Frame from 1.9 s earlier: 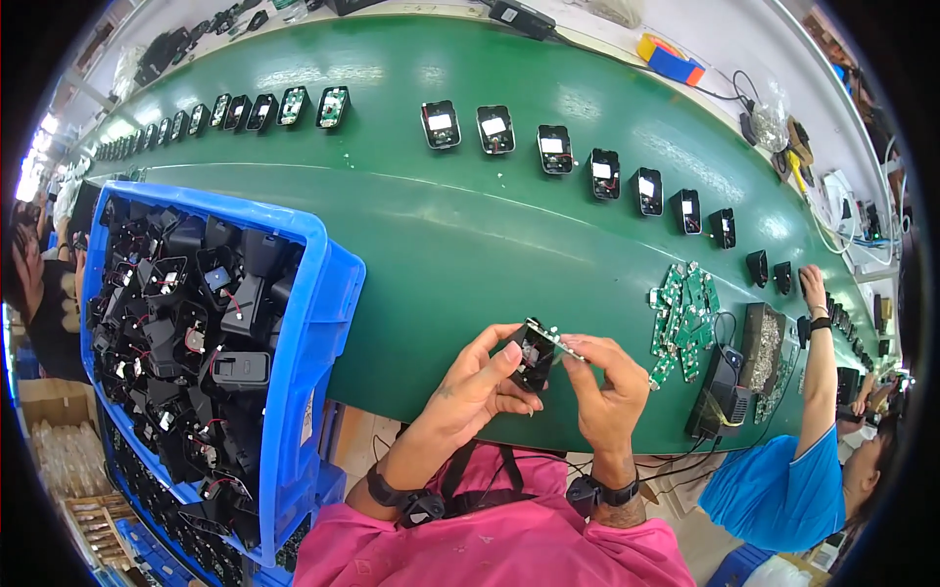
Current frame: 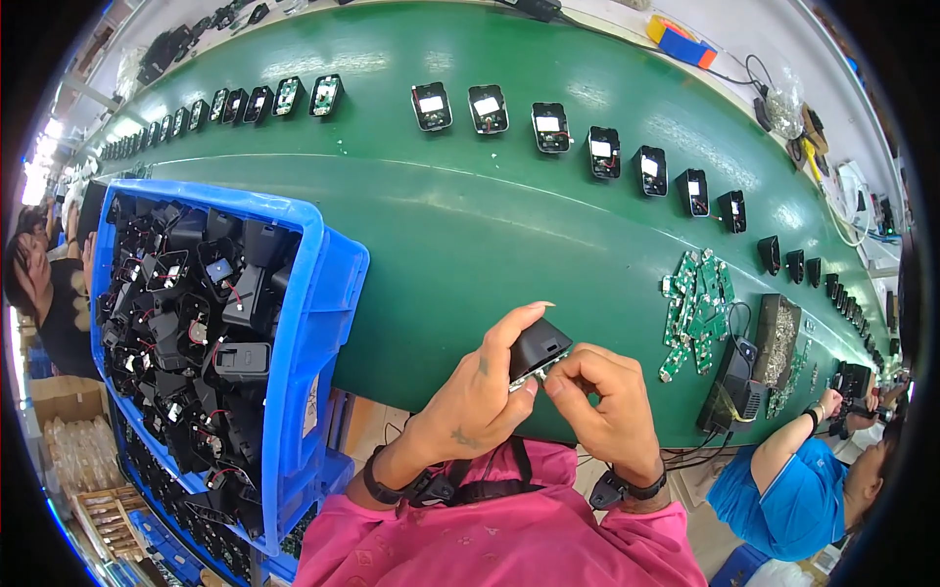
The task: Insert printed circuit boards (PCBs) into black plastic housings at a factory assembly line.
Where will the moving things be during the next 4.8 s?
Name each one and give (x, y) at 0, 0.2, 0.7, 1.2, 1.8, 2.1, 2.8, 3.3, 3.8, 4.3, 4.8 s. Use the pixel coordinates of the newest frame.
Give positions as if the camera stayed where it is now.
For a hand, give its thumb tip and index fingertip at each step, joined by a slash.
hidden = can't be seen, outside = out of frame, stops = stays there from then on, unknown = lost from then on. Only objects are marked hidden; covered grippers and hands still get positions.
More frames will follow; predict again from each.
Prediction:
black plastic housing: (536, 348) (535, 342) (534, 338) (512, 333) (515, 321) (522, 316) (528, 320) (523, 324) (524, 316) (479, 297) (349, 95)
green circuit board: (539, 371) (539, 366) (539, 354) (527, 346) (527, 368) (523, 356) (529, 329) (523, 326) (524, 314) (469, 293) (394, 174)
left hand: (527, 381)/(527, 302) (526, 381)/(524, 301) (525, 375)/(523, 300) (524, 379)/(516, 300) (529, 349)/(526, 296) (518, 339)/(514, 280) (511, 342)/(510, 287) (511, 331)/(516, 291) (510, 327)/(518, 285) (477, 295)/(473, 254) (464, 293)/(465, 274)
right hand: (554, 384)/(559, 386) (554, 381)/(556, 381) (548, 371)/(551, 370) (554, 345)/(552, 352) (544, 352)/(553, 368) (530, 361)/(540, 377) (536, 339)/(545, 348) (541, 324)/(537, 285) (531, 314)/(532, 284) (495, 326)/(478, 252) (359, 109)/(359, 78)

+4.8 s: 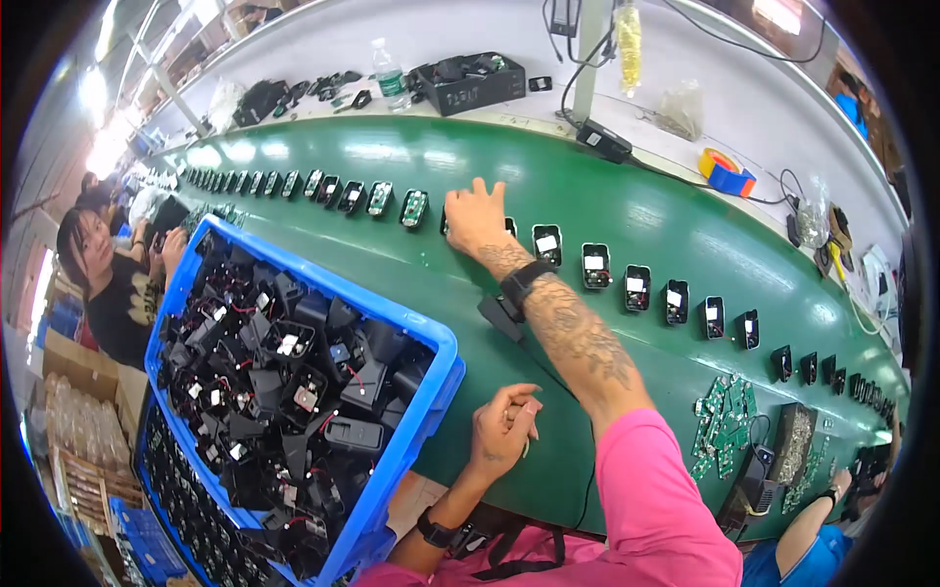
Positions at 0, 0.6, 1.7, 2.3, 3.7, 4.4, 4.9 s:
green circuit board: (489, 310) (437, 220) stops
black plastic housing: (546, 245) (536, 271) (589, 464) (575, 473) (596, 465) (572, 468) (582, 463)
green circuit board: hidden hidden (610, 505) (610, 520) (617, 482) (571, 476) (581, 477)
pile of green circuit boards: (723, 421) (723, 421) (723, 421) (723, 421) (723, 421) (701, 413) (674, 457)
left hand: (530, 409)/(532, 393) (520, 399)/(520, 377) (581, 453)/(583, 438) (572, 468)/(574, 449) (605, 484)/(592, 438) (568, 479)/(577, 435) (575, 480)/(584, 437)
right hand: (450, 232)/(453, 203) (546, 295)/(523, 249) (590, 540)/(618, 510) (604, 527)/(620, 505) (625, 477)/(618, 474) (675, 422)/(709, 390) (603, 483)/(608, 468)

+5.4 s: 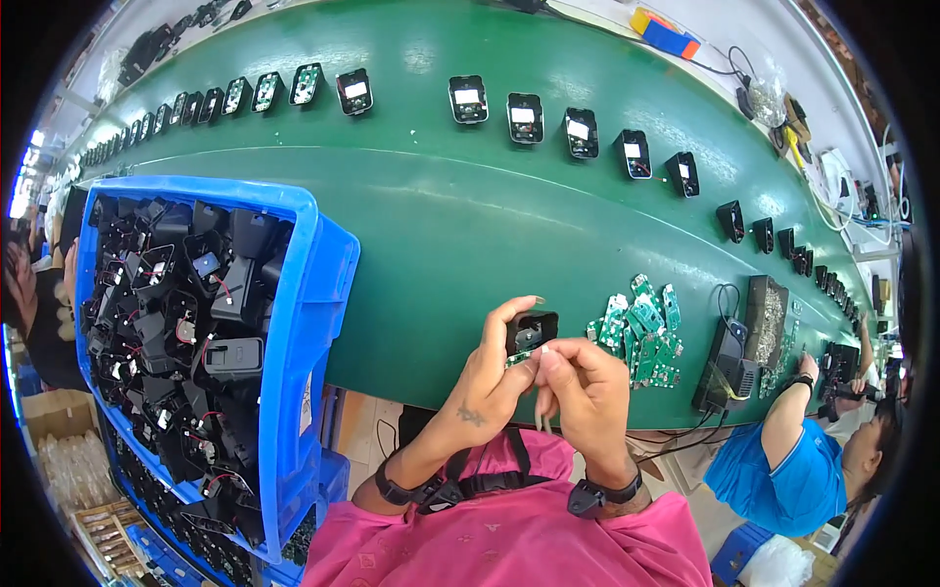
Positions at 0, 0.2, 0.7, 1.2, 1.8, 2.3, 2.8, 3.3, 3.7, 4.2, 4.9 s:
black plastic housing: (532, 336) (527, 328) (532, 335) (536, 343) (535, 344) (501, 303) (517, 314) (526, 312) (519, 316) (525, 321) (527, 300)
green circuit board: (524, 357) (530, 352) (532, 365) (535, 373) (538, 372) (527, 343) (525, 367) (536, 326) (520, 317) (527, 321) (527, 298)
left hand: (526, 363)/(524, 304) (523, 361)/(517, 289) (523, 384)/(518, 291) (515, 397)/(527, 313) (537, 382)/(532, 321) (471, 322)/(471, 269) (517, 350)/(490, 290) (513, 338)/(506, 284) (506, 328)/(506, 278) (513, 332)/(517, 288) (510, 315)/(512, 269)
right hand: (541, 362)/(531, 361) (557, 357)/(559, 357) (546, 386)/(549, 387) (547, 388)/(546, 385) (559, 359)/(556, 342) (522, 366)/(521, 335) (513, 348)/(519, 352) (546, 332)/(551, 352) (533, 320)/(539, 315) (538, 324)/(535, 270) (532, 298)/(527, 260)

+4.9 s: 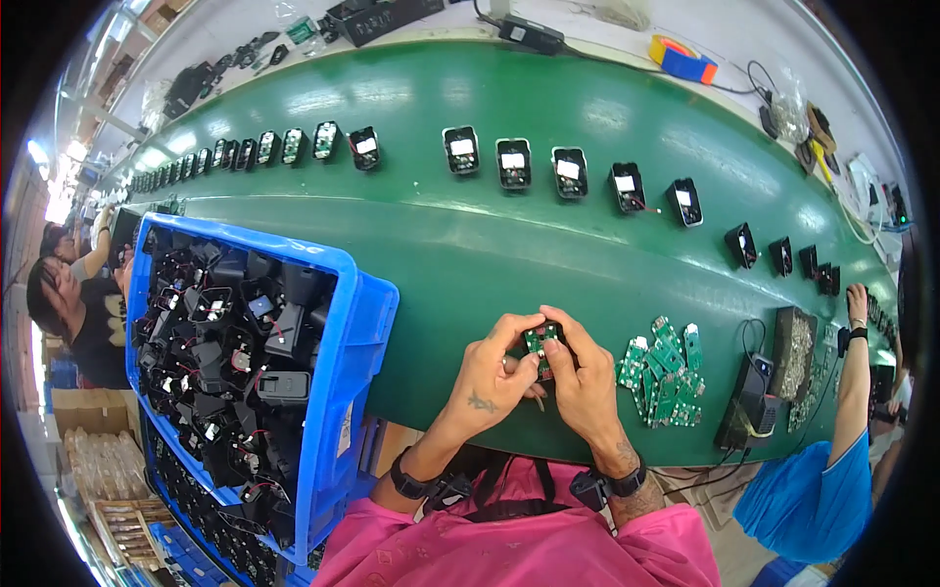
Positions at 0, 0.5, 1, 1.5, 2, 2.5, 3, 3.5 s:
black plastic housing: (543, 346) (465, 288) (392, 148) stops
green circuit board: (543, 345) (461, 289) (391, 147) stops
black plastic housing: (461, 150) (461, 150) (471, 218) (482, 301) (493, 390) (560, 387) (581, 388) (585, 388)
green circuit board: hidden hidden hidden hidden (682, 380) (689, 382) (639, 429) (628, 409)
left hand: (532, 359)/(534, 316) (465, 316)/(448, 274) (457, 317)/(460, 299) (452, 359)/(458, 318) (496, 408)/(482, 355) (573, 421)/(553, 354) (621, 440)/(570, 350) (609, 429)/(574, 350)
right hand: (551, 344)/(547, 308) (485, 301)/(459, 245) (439, 170)/(433, 125) (470, 375)/(440, 305) (673, 402)/(686, 391) (685, 395)/(685, 383) (641, 403)/(617, 414) (637, 405)/(617, 394)

